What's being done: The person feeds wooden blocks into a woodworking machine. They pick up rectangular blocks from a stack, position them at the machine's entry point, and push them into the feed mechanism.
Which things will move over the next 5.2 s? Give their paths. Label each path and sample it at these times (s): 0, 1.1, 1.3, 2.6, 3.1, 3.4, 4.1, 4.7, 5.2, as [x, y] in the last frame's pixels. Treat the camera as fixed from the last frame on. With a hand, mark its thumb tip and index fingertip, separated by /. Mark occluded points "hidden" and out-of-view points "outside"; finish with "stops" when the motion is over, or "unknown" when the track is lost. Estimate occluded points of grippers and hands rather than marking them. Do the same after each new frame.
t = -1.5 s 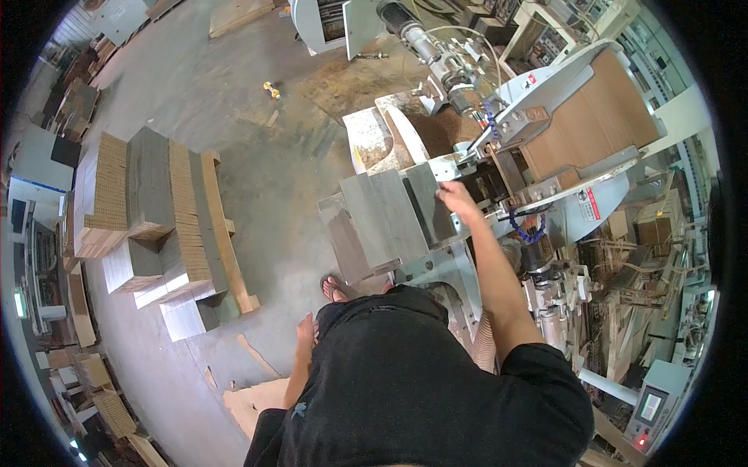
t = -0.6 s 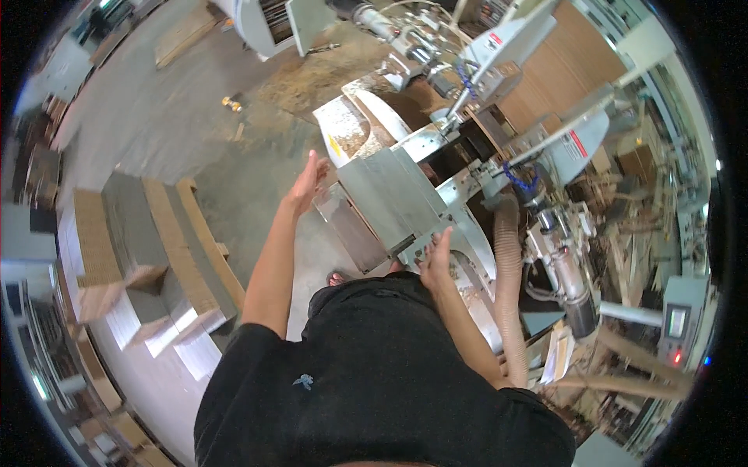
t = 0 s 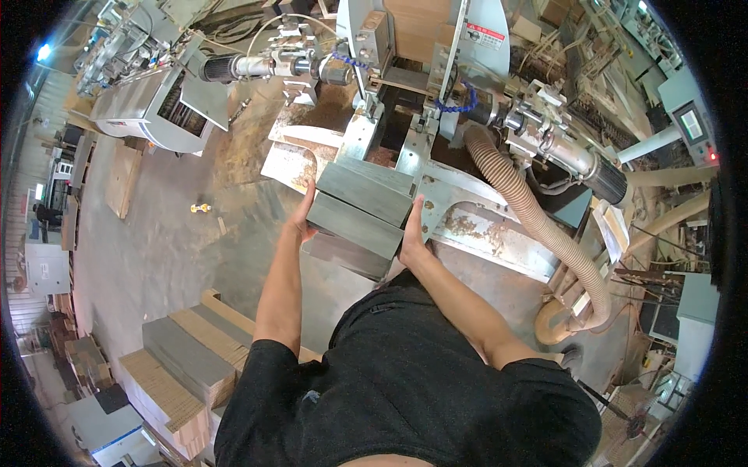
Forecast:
small bundle of grey boards: [348, 257] [348, 257] [348, 257] [348, 257] [363, 260] [363, 258] [354, 34] outside outside
grey laminated board: [404, 79] [394, 111] [382, 115] [377, 188] [373, 179] [373, 179] hidden hidden hidden
left hand: [308, 182]/[321, 197] [287, 208]/[289, 208] [304, 246]/[296, 250] [365, 236]/[352, 237] [343, 251]/[351, 258] [331, 247]/[341, 247] [307, 31]/[322, 34] outside outside
right hand: [423, 196]/[390, 196] [391, 134]/[393, 115] [390, 123]/[389, 105] [359, 189]/[353, 180] [421, 186]/[419, 183] [426, 197]/[424, 193] [423, 191]/[418, 191] [415, 208]/[412, 206] [408, 215]/[404, 212]

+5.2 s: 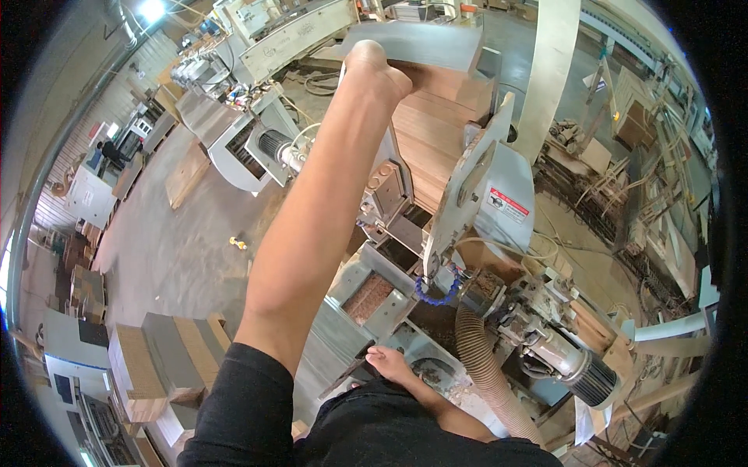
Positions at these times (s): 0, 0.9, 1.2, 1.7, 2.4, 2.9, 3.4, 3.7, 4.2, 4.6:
small bundle of grey boards: [416, 58] [453, 71] [451, 72] [464, 79] hidden hidden hidden hidden hidden hidden
grey laminated board: hidden hidden hidden [370, 291] [355, 304] [357, 319] hidden hidden hidden hidden
grey laminated board: hidden hidden hidden hidden hidden hidden [391, 259] [402, 265] [376, 306] [361, 315]
left hand: [376, 46]/[395, 34] [416, 21]/[413, 33] [444, 30]/[382, 43] [467, 96]/[397, 35] [276, 391]/[287, 391] [297, 359]/[323, 351] [287, 347]/[298, 354] stops
right hand: [367, 358]/[369, 351] [376, 354]/[378, 348] [375, 357]/[378, 350] [370, 325]/[376, 309] [363, 304]/[357, 298] [356, 323]/[358, 306] [393, 271]/[400, 247] [400, 261]/[404, 245] [372, 303]/[379, 289] [358, 324]/[363, 313]

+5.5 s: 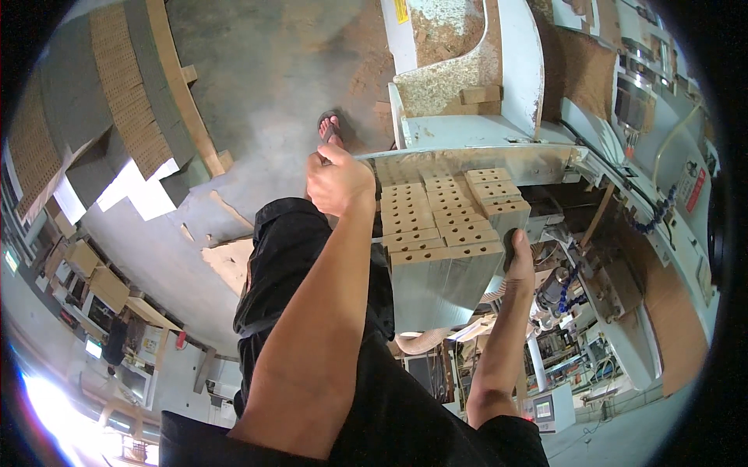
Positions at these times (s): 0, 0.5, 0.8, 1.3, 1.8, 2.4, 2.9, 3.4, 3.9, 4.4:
stack of drilled grey boards: [446, 239] [444, 238] [434, 234] [385, 227] [397, 231] [401, 243] [405, 235] [405, 249] stops
grey laminated board: [506, 231] [504, 215] [488, 212] hidden hidden hidden hidden hidden hidden hidden
grey laminated board: hidden [577, 237] [577, 237] [577, 237] [546, 238] [458, 264] hidden hidden hidden hidden
grey laminated board: hidden hidden hidden hidden hidden hidden hidden hidden [586, 216] [551, 181]
left hand: [321, 147]/[330, 159] [314, 131]/[323, 133] [346, 216]/[348, 184] [305, 240]/[342, 201] [316, 248]/[354, 203] [329, 238]/[371, 207] [334, 228]/[353, 198] [287, 224]/[300, 202] [303, 223]/[307, 218] [338, 201]/[341, 192]
right hand: [517, 230]/[503, 206] [518, 192]/[498, 174] [503, 185]/[481, 162] [497, 179]/[517, 155] [548, 195]/[550, 190] [486, 217]/[464, 181] [483, 213]/[444, 191] [498, 211]/[475, 185] [552, 207]/[578, 197] [559, 190]/[563, 183]

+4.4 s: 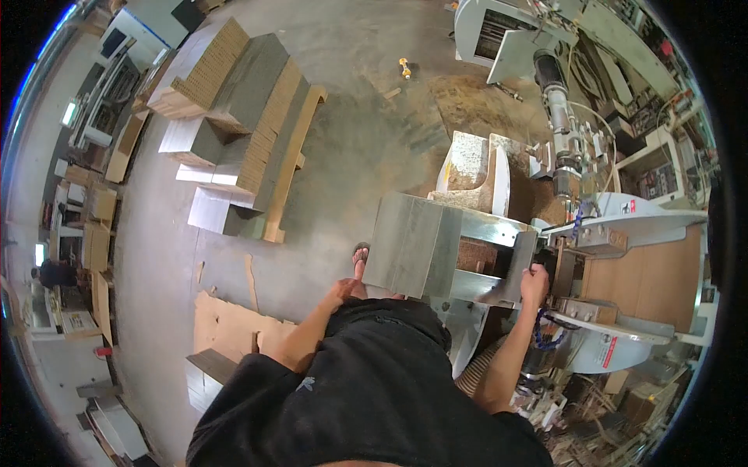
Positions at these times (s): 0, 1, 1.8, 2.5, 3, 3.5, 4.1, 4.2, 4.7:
stack of drilled grey boards: [413, 246] [413, 246] [409, 243] [393, 243] [393, 243] [393, 243] [401, 247] [400, 246] [406, 245]
grey laminated board: [520, 266] [449, 250] hidden hidden hidden hidden hidden hidden hidden
grey laminated board: hidden hidden hidden hidden [531, 263] [514, 256] [436, 254] stops
left hand: [355, 284]/[359, 282] [360, 292]/[364, 282] [361, 240]/[366, 254] [342, 300]/[338, 291] [341, 287]/[338, 287] [342, 283]/[340, 291] [363, 230]/[374, 233] [359, 229]/[371, 231] [339, 195]/[357, 202]
right hand: [527, 270]/[531, 269] [457, 259]/[461, 246] [463, 269]/[438, 264] [478, 265]/[474, 261] [509, 251]/[517, 249] [513, 264]/[521, 264] [444, 261]/[451, 260] [444, 259]/[451, 259] [474, 278]/[466, 271]

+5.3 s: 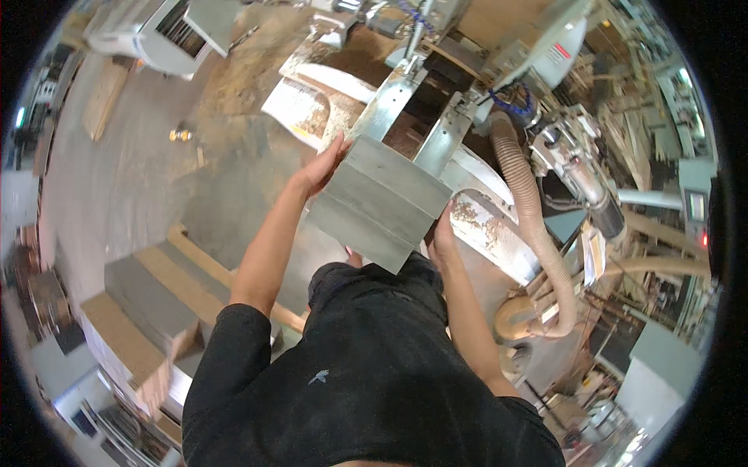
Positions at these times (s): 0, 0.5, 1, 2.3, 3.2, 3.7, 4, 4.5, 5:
grey laminated board: hidden hidden [463, 87] [463, 87] [418, 119] [422, 152] [417, 172] [366, 235] [359, 241]
left hand: [341, 133]/[357, 147] [346, 129]/[365, 150] [328, 149]/[348, 166] [327, 127]/[340, 141] [390, 321]/[378, 321] [360, 306]/[365, 304] [355, 309]/[358, 305] [382, 335]/[388, 333] [377, 327]/[380, 324]
right hand: [448, 201]/[425, 197] [446, 201]/[415, 189] [439, 217]/[409, 200] [456, 181]/[418, 178] [415, 138]/[404, 114] [434, 149]/[411, 127] [424, 148]/[408, 124] [377, 212]/[369, 178] [369, 221]/[365, 185]

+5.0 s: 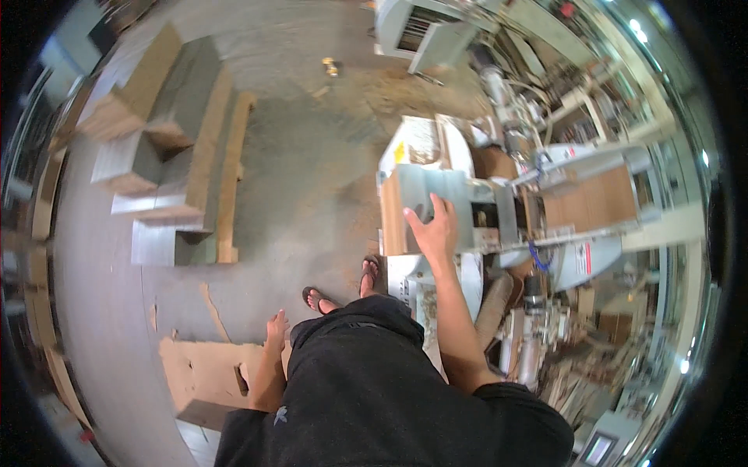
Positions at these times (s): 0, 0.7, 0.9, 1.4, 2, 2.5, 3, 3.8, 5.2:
grey laminated board: [506, 215] [498, 207] [490, 202] [453, 207] hidden hidden hidden hidden hidden
grey laminated board: hidden hidden hidden hidden hidden hidden [511, 213] [487, 208] hidden
left hand: [283, 308]/[282, 312] [305, 304]/[307, 311] [314, 308]/[314, 314] [330, 297]/[325, 303] [311, 317]/[312, 321] [291, 332]/[295, 338] [367, 232]/[365, 226] [378, 233]/[369, 231] [325, 244]/[316, 248]
right hand: [415, 213]/[436, 196] [494, 218]/[499, 217] [492, 208]/[493, 209] [458, 214]/[455, 201] [456, 219]/[462, 203] [482, 237]/[490, 226] [500, 234]/[509, 230] [495, 210]/[493, 214] [487, 231]/[480, 229]

